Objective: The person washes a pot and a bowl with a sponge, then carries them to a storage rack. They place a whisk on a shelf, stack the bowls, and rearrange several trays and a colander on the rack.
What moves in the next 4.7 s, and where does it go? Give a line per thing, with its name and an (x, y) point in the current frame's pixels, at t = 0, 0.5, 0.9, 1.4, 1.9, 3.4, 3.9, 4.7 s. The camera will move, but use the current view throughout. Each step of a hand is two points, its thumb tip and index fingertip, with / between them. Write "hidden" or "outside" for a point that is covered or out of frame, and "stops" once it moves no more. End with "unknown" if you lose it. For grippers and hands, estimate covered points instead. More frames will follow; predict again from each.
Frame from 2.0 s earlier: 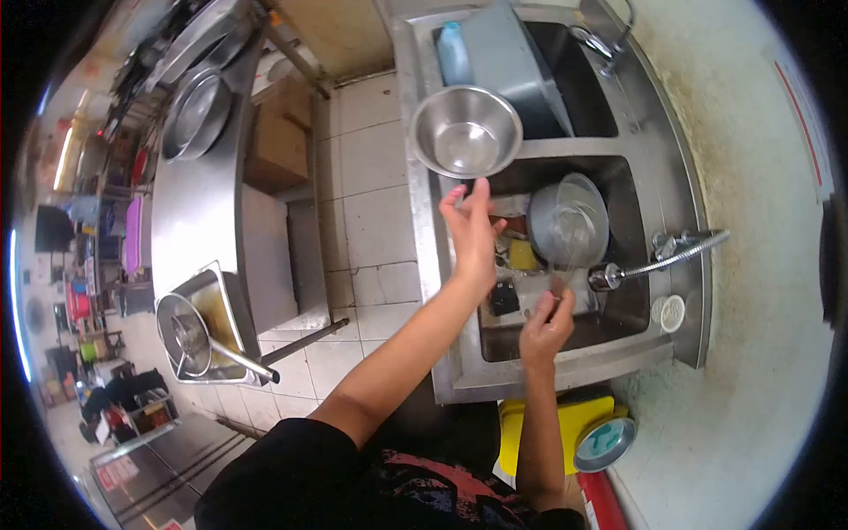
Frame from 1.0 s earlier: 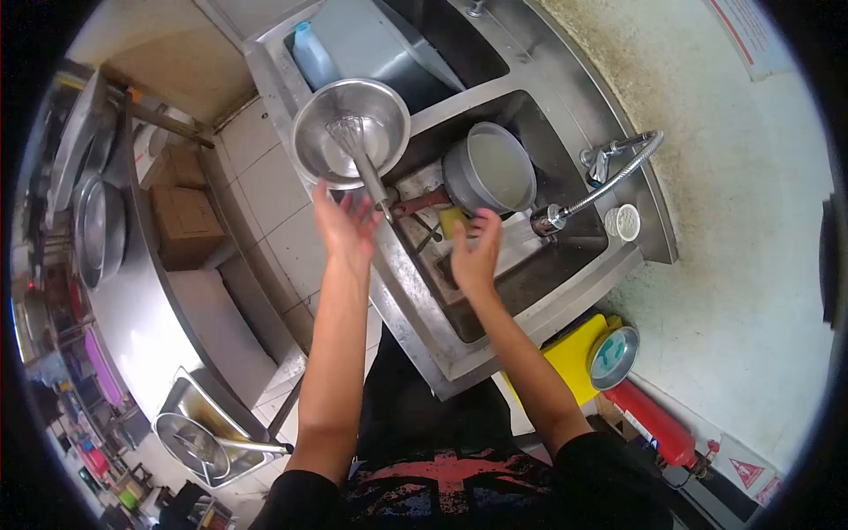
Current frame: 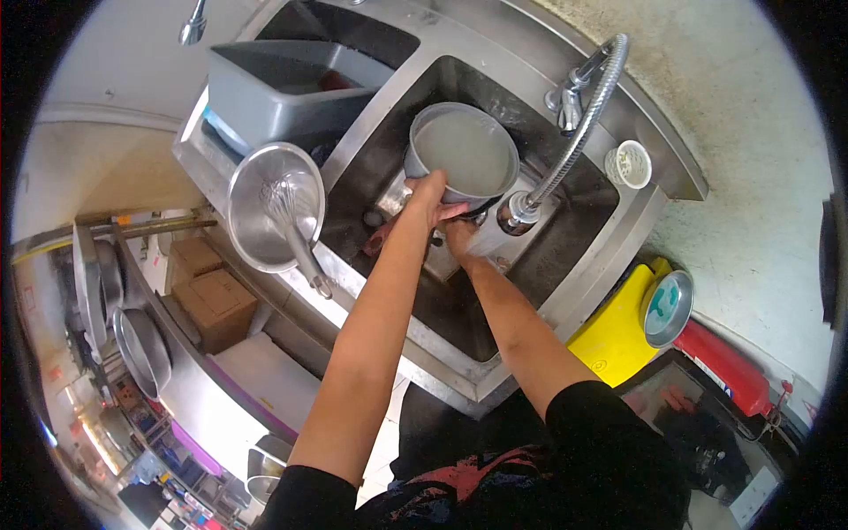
gray aluminum pot: (461, 156) (469, 163) (451, 160) (476, 198) (493, 218) (463, 221) (464, 229) (477, 248)
yellow sponge: (458, 254) (475, 286) (493, 251) (439, 212) (468, 177) (417, 222) (462, 178) hidden
left hand: (447, 174)/(437, 180) (429, 189)/(401, 148) (416, 226)/(420, 159) (444, 242)/(414, 204) (462, 260)/(459, 238) (426, 255)/(418, 219) (432, 269)/(407, 226) (427, 259)/(415, 203)
right hand: (446, 224)/(446, 215) (469, 262)/(470, 263) (495, 247)/(491, 235) (440, 226)/(435, 216) (462, 179)/(457, 185) (410, 234)/(418, 249) (481, 167)/(467, 168) (435, 284)/(427, 281)

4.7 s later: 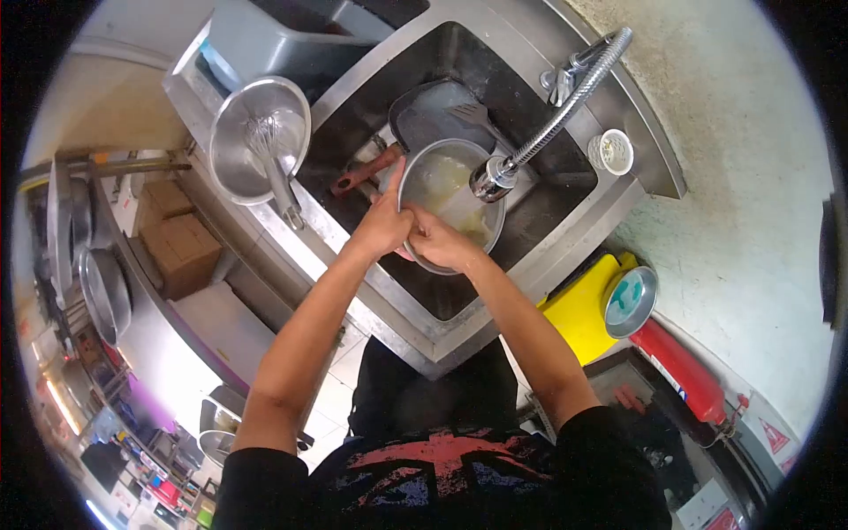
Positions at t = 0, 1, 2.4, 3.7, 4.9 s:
gray aluminum pot: (452, 205) (443, 229) (447, 225) (446, 225) (433, 164)
left hand: (401, 209)/(398, 152) (395, 231)/(412, 179) (399, 239)/(400, 191) (405, 220)/(409, 209) (359, 172)/(380, 170)
right hand: (406, 236)/(398, 233) (427, 287)/(418, 284) (407, 246)/(407, 251) (431, 289)/(442, 270) (499, 182)/(484, 183)

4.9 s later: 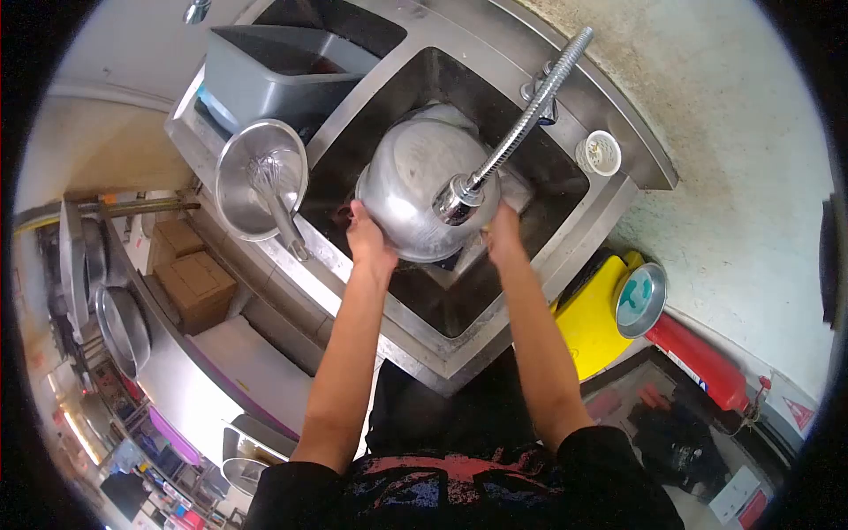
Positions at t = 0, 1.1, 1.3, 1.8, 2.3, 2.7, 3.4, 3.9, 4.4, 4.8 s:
metal wire whisk: (277, 207) (277, 207) (277, 207) (277, 207) (277, 207) (277, 207) (277, 207) (277, 207) (277, 207) (290, 194)
gray aluminum pot: (428, 188) (424, 230) (420, 228) (439, 209) (436, 188) (430, 194) (444, 247) (441, 296) (506, 335) (473, 334)
flexible chrome spray faucet: (522, 127) (522, 127) (517, 133) (531, 110) (509, 120) (537, 121) (525, 112) stops
left hand: (357, 203)/(378, 198) (390, 223)/(403, 232) (410, 228)/(412, 223) (438, 237)/(436, 229) (439, 263)/(453, 241) (430, 264)/(445, 248) (380, 248)/(398, 262) (353, 331)/(380, 312) (508, 437)/(513, 425) (243, 217)/(230, 218)
right hand: (494, 198)/(480, 200) (484, 209)/(482, 193) (457, 198)/(455, 163) (480, 186)/(479, 159) (436, 184)/(425, 161) (498, 188)/(495, 173) (542, 151)/(536, 136) (564, 101)/(534, 95) (582, 390)/(556, 358) (503, 407)/(521, 370)

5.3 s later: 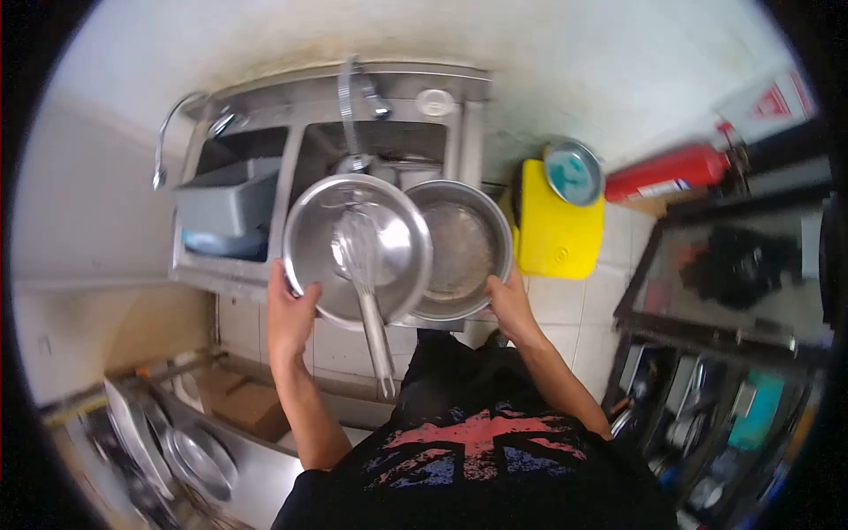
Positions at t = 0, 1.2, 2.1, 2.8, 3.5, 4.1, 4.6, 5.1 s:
stainless steel mixing bowl: (358, 250) (662, 459) (627, 528) (639, 506) (629, 445) (618, 444) stops
metal wire whisk: (366, 291) (683, 461) (713, 510) (709, 510) stops
gray aluminum pot: (450, 249) (662, 456) (624, 527) (637, 505) (627, 448) (614, 446) stops
left hand: (312, 288)/(302, 267) (692, 462)/(691, 460) (704, 519)/(710, 517) (652, 491)/(665, 475) (622, 455)/(618, 451) (607, 461)/(605, 452) stops
right hand: (489, 283)/(492, 252) (648, 470)/(648, 468) outside (623, 522)/(625, 517) (673, 468)/(668, 464) (686, 452)/(680, 454) (690, 440)/(689, 439) (682, 456)/(684, 455)

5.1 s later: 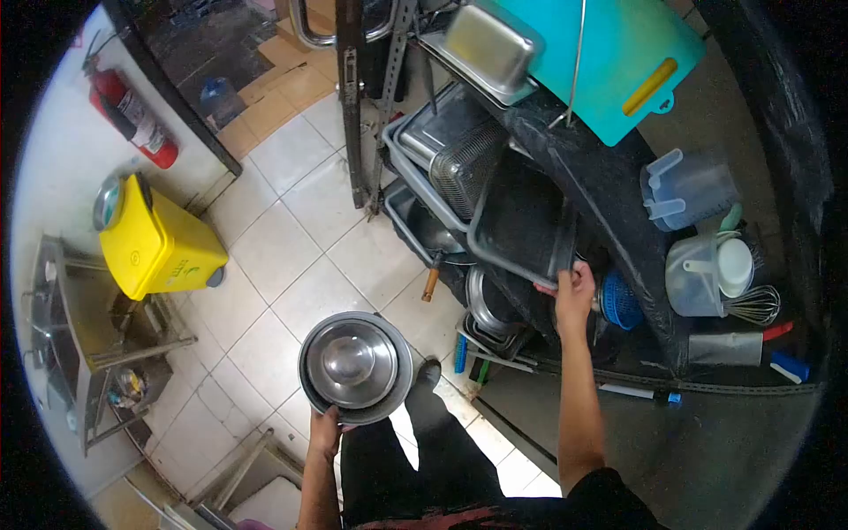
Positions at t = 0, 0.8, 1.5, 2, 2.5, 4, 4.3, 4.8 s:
stainless steel mixing bowl: (354, 364) (278, 421) (266, 398) (258, 394) (253, 363) (283, 367) (286, 370) (303, 367)
gray aluminum pot: (356, 370) (279, 425) (263, 403) (254, 400) (250, 370) (281, 374) (285, 376) (301, 374)
deep rectangular steel tray: (525, 223) (288, 258) (432, 126) (448, 136) (428, 135) (440, 119) (441, 129) (441, 129)
left hand: (339, 409)/(333, 389) (286, 468)/(280, 453) (264, 445)/(264, 434) (244, 435)/(251, 441) (239, 407)/(239, 397) (272, 409)/(271, 397) (272, 412)/(272, 401) (284, 412)/(281, 399)
right hand: (561, 271)/(563, 266) (300, 331)/(280, 333) (390, 151)/(385, 138) (404, 129)/(401, 116) (394, 162)/(421, 135) (401, 134)/(421, 101) (502, 216)/(501, 226) (565, 245)/(564, 240)

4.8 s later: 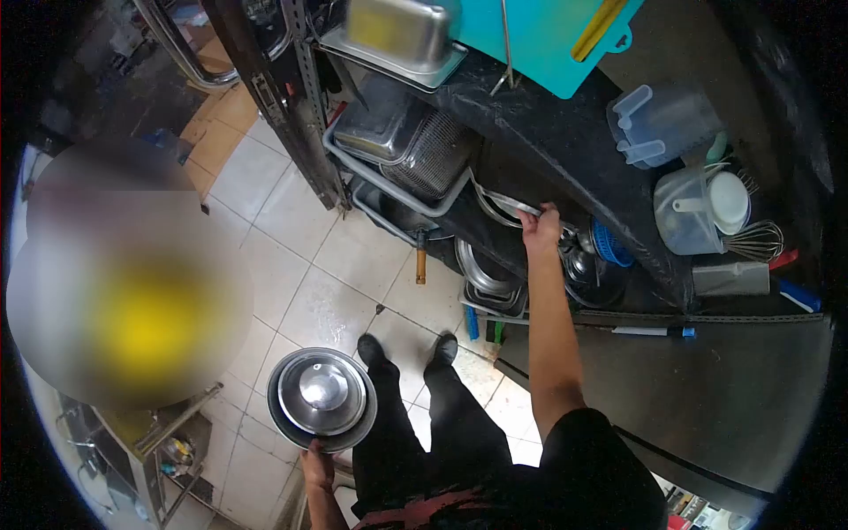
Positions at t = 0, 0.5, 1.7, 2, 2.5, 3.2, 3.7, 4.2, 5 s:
stainless steel mixing bowl: (322, 394) (333, 393) (290, 396) (290, 410) (322, 411) (344, 375) (395, 359) (405, 360) (422, 336)
gray aluminum pot: (322, 400) (333, 399) (292, 402) (291, 414) (320, 416) (344, 382) (395, 365) (406, 368) (423, 343)
stack of flat metal baking trays: (517, 183) (534, 272) (752, 172) (718, 99) (629, 40) hidden hidden hidden hidden
blue plastic colander: (611, 244) (611, 244) (611, 244) (611, 244) (611, 244) (611, 244) (611, 242) (610, 239) (618, 259)
left hand: (319, 441)/(313, 429) (333, 442)/(323, 423) (299, 446)/(293, 427) (308, 454)/(297, 435) (341, 457)/(332, 440) (341, 421)/(332, 408) (388, 405)/(381, 391) (398, 403)/(388, 392) (412, 382)/(406, 370)
right hand: (543, 204)/(540, 198) (576, 331)/(572, 324) (773, 256)/(782, 243) (764, 136)/(769, 124) (655, 4)/(663, 12) (555, 190)/(572, 196) (622, 254)/(613, 264) (620, 251)/(617, 256) (616, 287)/(608, 281)

